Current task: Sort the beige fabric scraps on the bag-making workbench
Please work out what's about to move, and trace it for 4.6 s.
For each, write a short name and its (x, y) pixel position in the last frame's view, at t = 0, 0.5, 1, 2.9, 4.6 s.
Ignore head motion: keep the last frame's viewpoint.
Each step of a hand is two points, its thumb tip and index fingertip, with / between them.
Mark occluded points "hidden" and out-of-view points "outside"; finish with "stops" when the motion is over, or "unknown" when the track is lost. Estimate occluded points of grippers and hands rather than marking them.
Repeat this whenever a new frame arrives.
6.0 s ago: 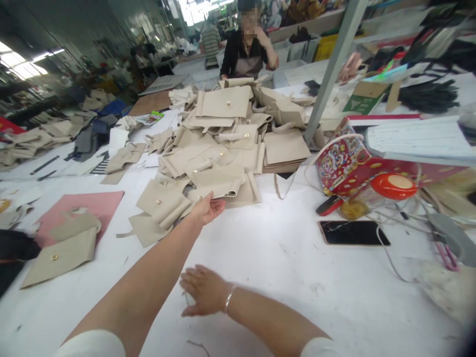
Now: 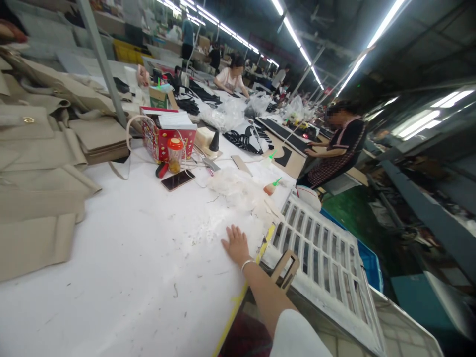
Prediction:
right hand: (220, 240)/(225, 228) (218, 228)/(226, 217) (103, 323)/(97, 286) unknown

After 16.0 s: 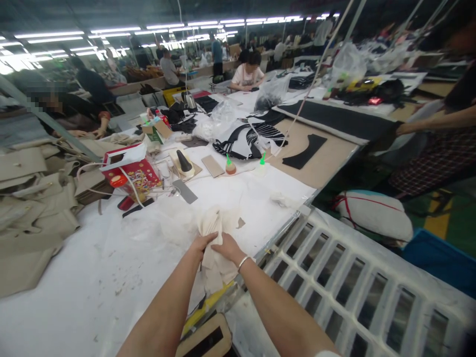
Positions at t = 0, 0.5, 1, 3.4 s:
bunch of cream fabric strips: (218, 243) (233, 235) (222, 255) (167, 285)
clear plastic bag: (164, 224) (164, 224) (164, 224) (247, 224)
left hand: (220, 234)/(219, 237) (234, 227)/(229, 224) (229, 235)/(233, 238) (142, 320)/(151, 287)

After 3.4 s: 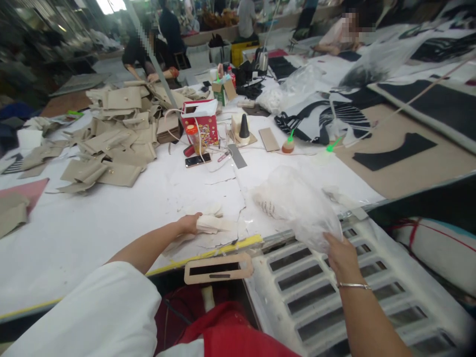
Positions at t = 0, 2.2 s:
bunch of cream fabric strips: (214, 221) (200, 241)
clear plastic bag: (295, 202) (283, 211)
left hand: (196, 234)/(202, 217) (199, 230)/(202, 227)
right hand: (322, 233)/(324, 230) (205, 232)/(208, 224)

